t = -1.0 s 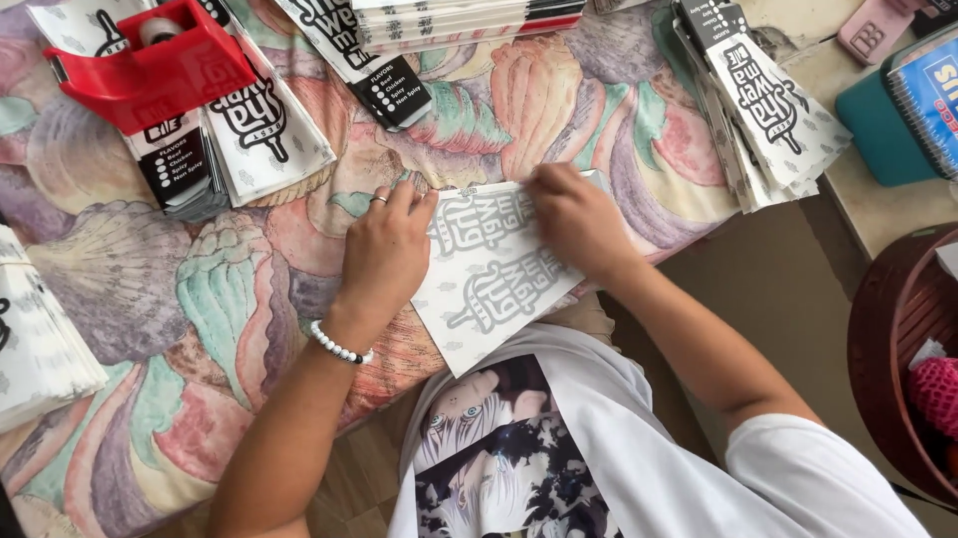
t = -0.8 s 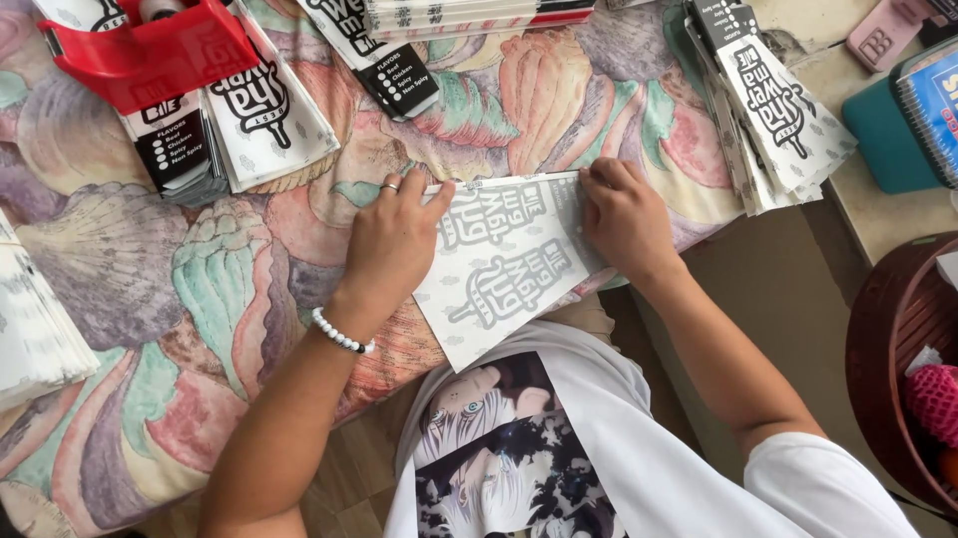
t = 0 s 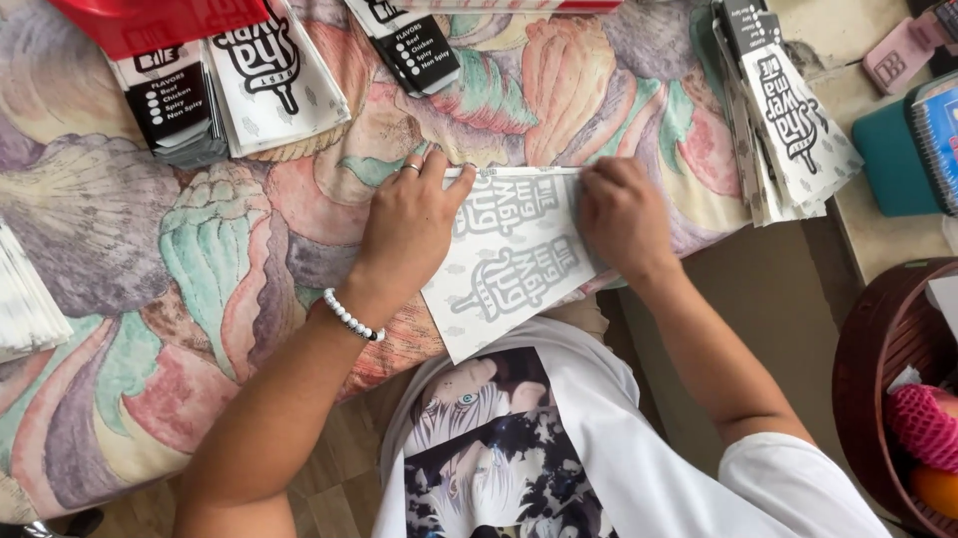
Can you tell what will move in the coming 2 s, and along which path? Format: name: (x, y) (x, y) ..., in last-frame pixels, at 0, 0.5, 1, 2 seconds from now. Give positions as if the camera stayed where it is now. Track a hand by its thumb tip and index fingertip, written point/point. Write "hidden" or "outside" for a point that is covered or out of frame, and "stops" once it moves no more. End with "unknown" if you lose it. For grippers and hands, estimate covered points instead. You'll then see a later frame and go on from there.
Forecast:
white printed shawarma wrapper sheet: (512, 253) (511, 251) (520, 254) (525, 101)
left hand: (445, 191)/(466, 176) (433, 193)/(449, 182) (510, 201)/(505, 144) (459, 179)/(480, 159)
right hand: (585, 186)/(580, 179) (574, 186)/(568, 182) (617, 183)/(606, 168) (599, 138)/(609, 151)

